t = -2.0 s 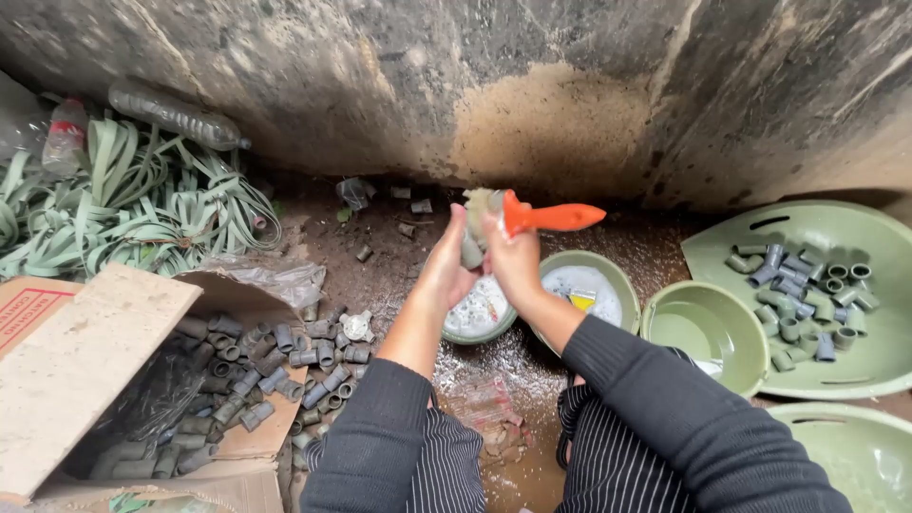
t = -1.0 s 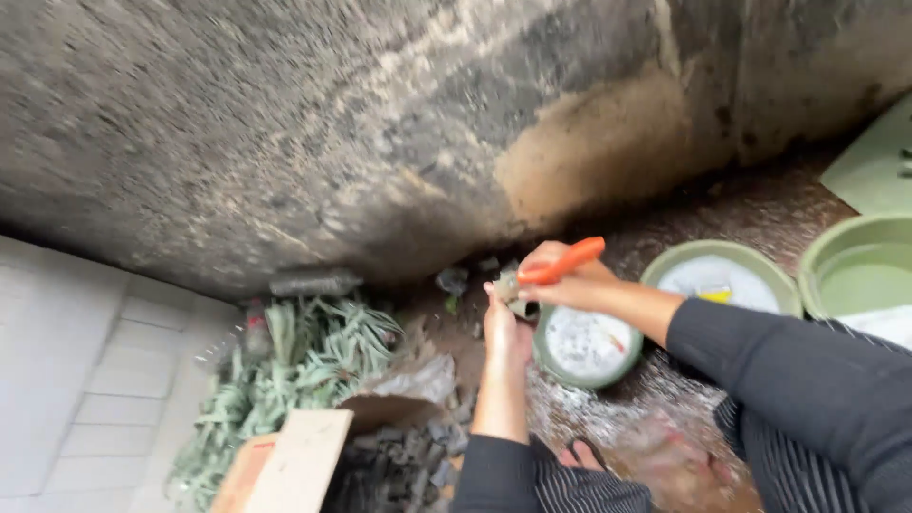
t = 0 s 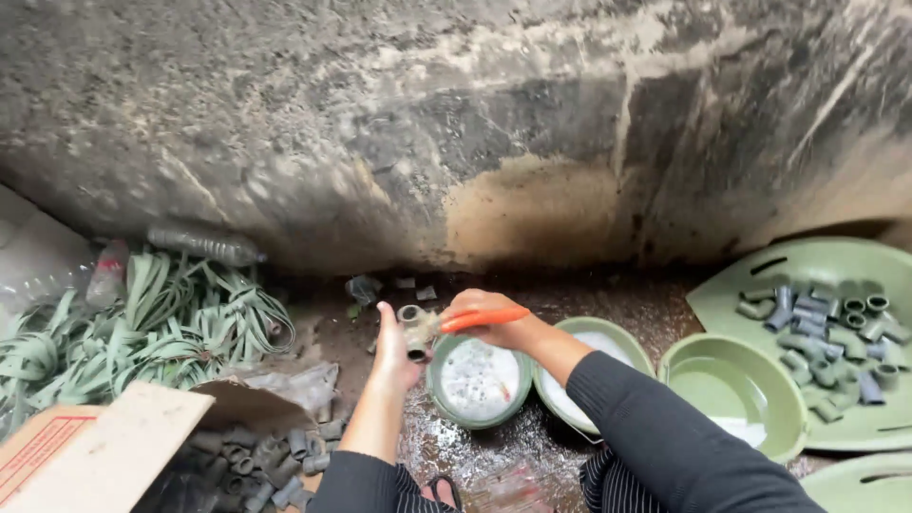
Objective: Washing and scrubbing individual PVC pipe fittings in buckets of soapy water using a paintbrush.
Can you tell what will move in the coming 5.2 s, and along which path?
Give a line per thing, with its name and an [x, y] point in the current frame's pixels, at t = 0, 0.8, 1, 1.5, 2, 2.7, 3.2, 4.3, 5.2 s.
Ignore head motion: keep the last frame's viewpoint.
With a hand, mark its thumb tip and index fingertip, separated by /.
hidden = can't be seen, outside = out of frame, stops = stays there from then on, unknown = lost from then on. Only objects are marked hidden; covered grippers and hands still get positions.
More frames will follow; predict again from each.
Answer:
wide orange-handled paintbrush: [467, 321] [426, 379] stops
narrow wooden brush with red tip: [503, 390] [465, 315] [460, 305] [490, 385] [491, 361] [487, 330] [464, 337] [457, 340] [480, 330]
gray-green PVC pipe fitting: [413, 333] [432, 303] [422, 307] [435, 308] [444, 308] [431, 297] [433, 307] [423, 277] [406, 278]
left hand: [383, 302]/[425, 311] [425, 272]/[444, 294] [415, 277]/[433, 296] [430, 286]/[432, 304] [447, 282]/[448, 299] [429, 272]/[446, 294] [439, 279]/[441, 300] [421, 263]/[423, 262] [396, 264]/[413, 271]
right hand: [453, 332]/[441, 320] [440, 376]/[445, 367] [467, 308]/[464, 306] [488, 328]/[471, 326] [480, 331]/[467, 330] [504, 309]/[494, 284] [460, 329]/[450, 313] [442, 333]/[436, 295] [455, 317]/[442, 300]

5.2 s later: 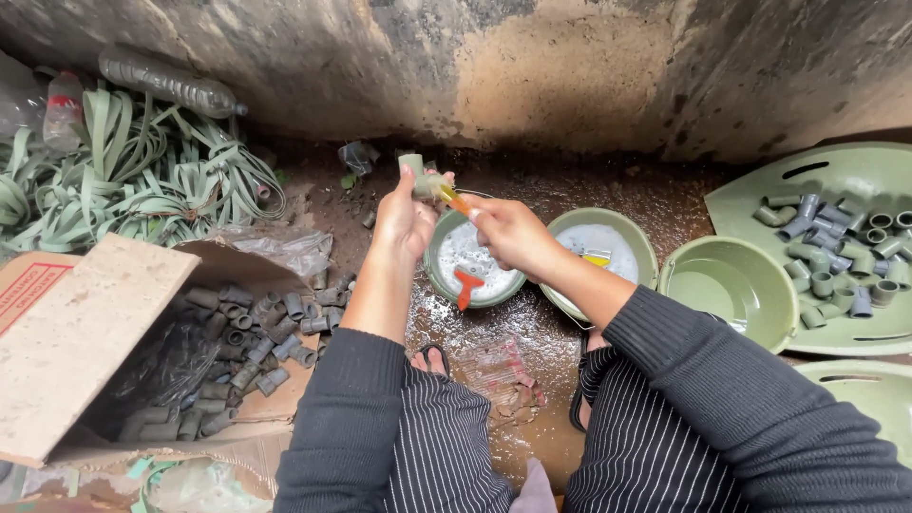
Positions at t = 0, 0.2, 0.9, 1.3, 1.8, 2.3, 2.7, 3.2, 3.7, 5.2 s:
wide orange-handled paintbrush: [467, 282] [467, 282] [467, 282] [467, 282] [467, 282] [467, 282] [467, 282] [467, 282] [467, 282] [471, 246]
narrow wooden brush with red tip: [465, 208] [480, 163] [490, 179] [475, 189] [521, 174] [515, 202] [522, 198] [524, 194] [521, 192] [491, 239]
gray-green PVC pipe fitting: [422, 178] [415, 172] [434, 184] [424, 194] [421, 180] [469, 235] [493, 262] [502, 236] hidden hidden
left hand: [407, 165]/[428, 170] [397, 167]/[423, 171] [417, 164]/[443, 183] [409, 161]/[428, 166] [403, 153]/[430, 163] [493, 276]/[494, 265] [500, 243]/[501, 249] [490, 229]/[515, 233] [539, 242]/[527, 235] [452, 186]/[463, 192]
right hand: [475, 212]/[460, 195] [490, 179]/[478, 161] [501, 188]/[487, 167] [497, 199]/[471, 176] [550, 185]/[532, 187] [539, 202]/[522, 209] [555, 197]/[533, 195] [556, 200]/[550, 209] [551, 196]/[548, 203] [464, 254]/[466, 251]

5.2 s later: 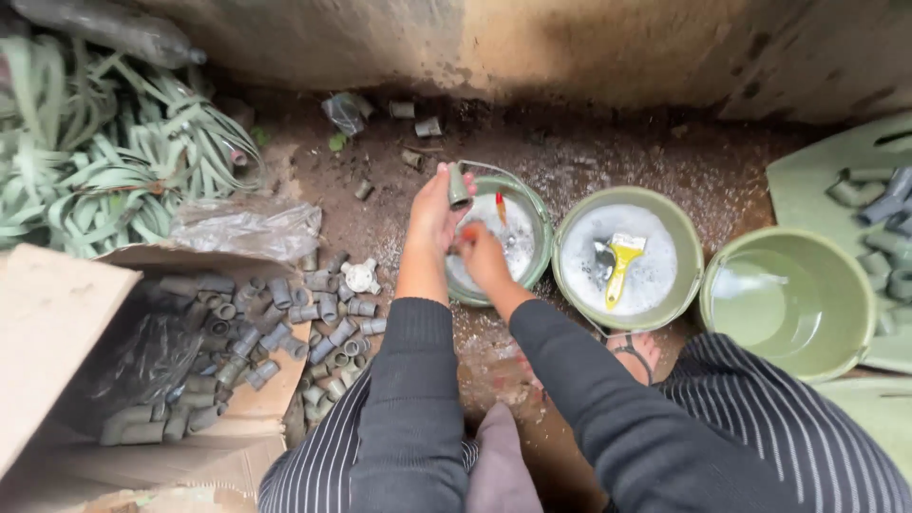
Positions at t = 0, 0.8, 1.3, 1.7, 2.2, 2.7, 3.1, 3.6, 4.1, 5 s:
wide orange-handled paintbrush: [469, 235] [532, 159] [532, 137] [553, 153] [571, 159] [621, 183] [599, 157] [598, 171] [580, 163] [535, 210]
gray-green PVC pipe fitting: [459, 187] [446, 186] [454, 179] [466, 195] [461, 191] [493, 199] [481, 190] [466, 182] [468, 178] [445, 195]
left hand: [442, 164]/[457, 167] [425, 133]/[418, 109] [443, 143]/[451, 137] [453, 159]/[465, 161] [430, 168]/[473, 166] [485, 155]/[507, 162] [446, 159]/[496, 154] [441, 159]/[484, 144] [435, 152]/[476, 152] [415, 152]/[448, 176]
right hand: [461, 242]/[463, 237] [448, 161]/[479, 119] [470, 141]/[496, 147] [496, 153]/[507, 172] [508, 154]/[515, 182] [538, 171]/[552, 182] [526, 150]/[533, 168] [528, 148]/[530, 170] [513, 159]/[524, 175] [478, 229]/[485, 195]

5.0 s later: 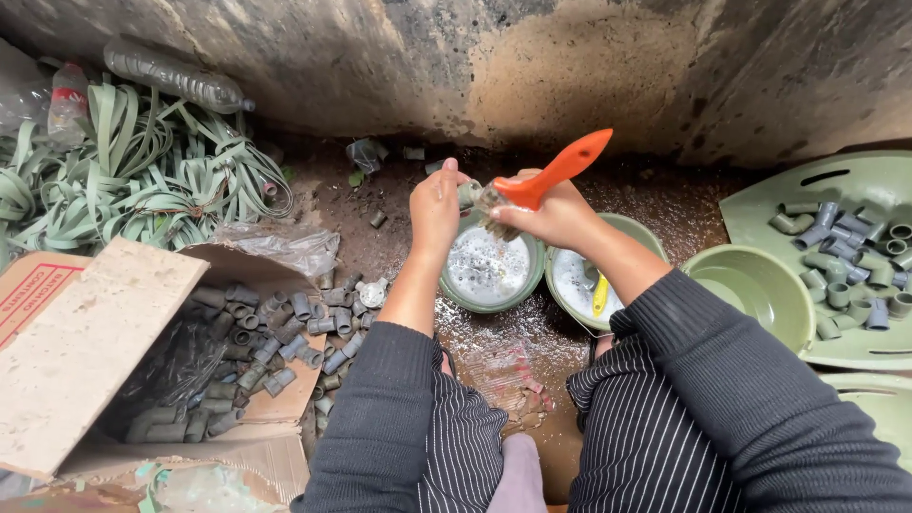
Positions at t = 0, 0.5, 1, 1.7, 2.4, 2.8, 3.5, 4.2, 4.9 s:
wide orange-handled paintbrush: [539, 185] [537, 194] [539, 233] [539, 173] [510, 217] [536, 172] [523, 173] [553, 154] [542, 158]
gray-green PVC pipe fitting: [469, 195] [473, 207] [487, 219] [471, 181] [454, 171] [449, 168] [439, 180] [476, 186] [483, 189]
left hand: [450, 161]/[471, 183] [461, 166]/[493, 204] [482, 175]/[496, 215] [439, 149]/[495, 168] [449, 156]/[481, 159] [452, 153]/[487, 158] [444, 164]/[469, 172] [459, 166]/[483, 177] [455, 165]/[489, 187]
right hand: [495, 217]/[500, 194] [491, 194]/[491, 171] [516, 216]/[506, 208] [509, 167]/[503, 183] [511, 180]/[503, 171] [494, 164]/[490, 179] [473, 189]/[486, 237] [507, 159]/[504, 194] [496, 164]/[508, 168]

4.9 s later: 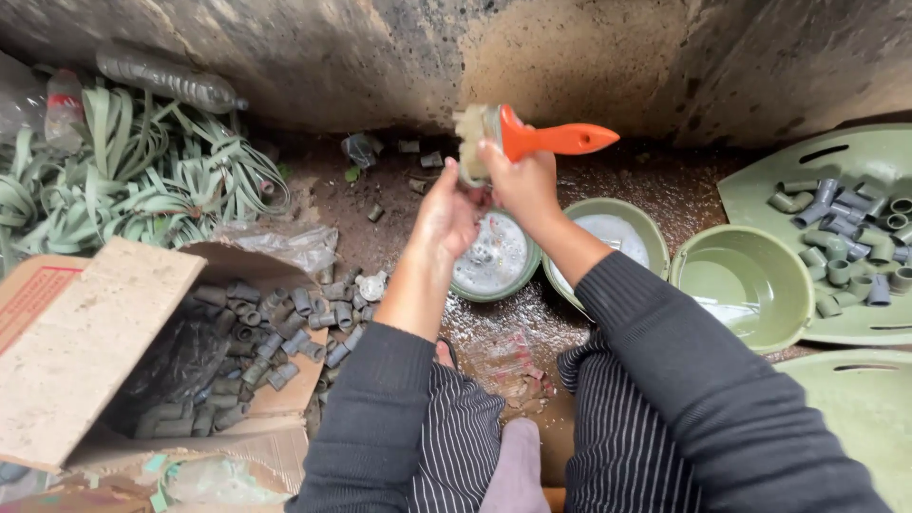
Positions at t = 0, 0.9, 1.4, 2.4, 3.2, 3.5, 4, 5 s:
wide orange-handled paintbrush: [527, 140] [528, 156] [498, 199] [568, 120] [568, 122] [538, 141] [541, 157] [502, 244]
gray-green PVC pipe fitting: [473, 174] [449, 176] [442, 198] [452, 171] [466, 164] [451, 160] [445, 166] hidden
left hand: [444, 151]/[478, 172] [432, 156]/[460, 185] [438, 155]/[461, 175] [480, 188]/[465, 153] [478, 169]/[470, 141] [449, 170]/[452, 146] [445, 178]/[448, 153] [477, 273]/[478, 272]
right hand: [482, 147]/[494, 151] [495, 157]/[488, 139] [466, 196]/[458, 186] [522, 136]/[537, 136] [530, 131]/[534, 125] [512, 156]/[513, 142] [500, 169]/[499, 144] [510, 238]/[513, 239]

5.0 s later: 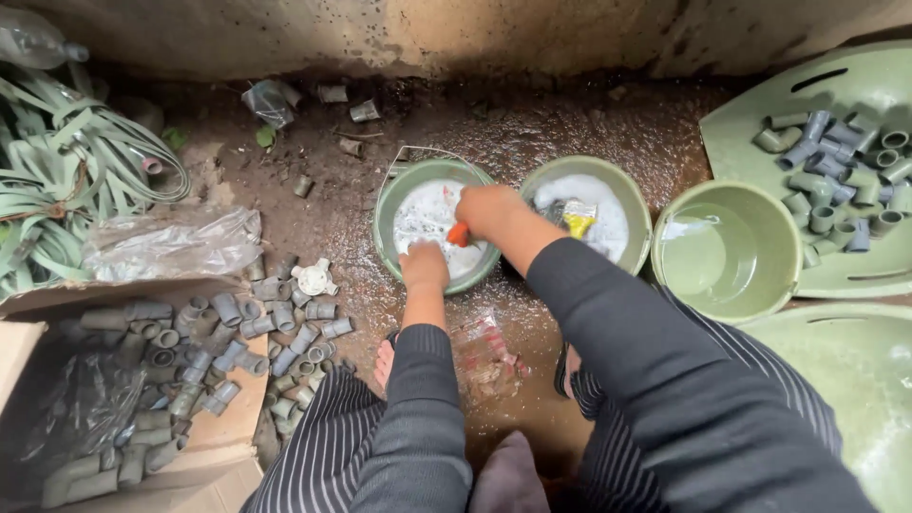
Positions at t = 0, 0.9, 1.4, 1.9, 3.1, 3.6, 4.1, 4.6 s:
wide orange-handled paintbrush: [459, 234] [446, 260] [446, 260] [446, 260] [446, 260] [446, 260] [446, 260] [444, 221]
narrow wooden brush with red tip: [447, 197] [461, 216] [457, 212] [438, 244] [382, 188] [445, 173] [427, 166] [427, 166]
left hand: [433, 260]/[434, 257] [411, 234]/[414, 239] [414, 230]/[433, 220] [429, 231]/[429, 214] [408, 195]/[418, 186] [447, 203]/[448, 178] [428, 242]/[431, 231] [408, 225]/[397, 210]
right hand: [468, 224]/[472, 223] [447, 228]/[445, 224] [448, 206]/[433, 197] [419, 251]/[414, 223] unknown

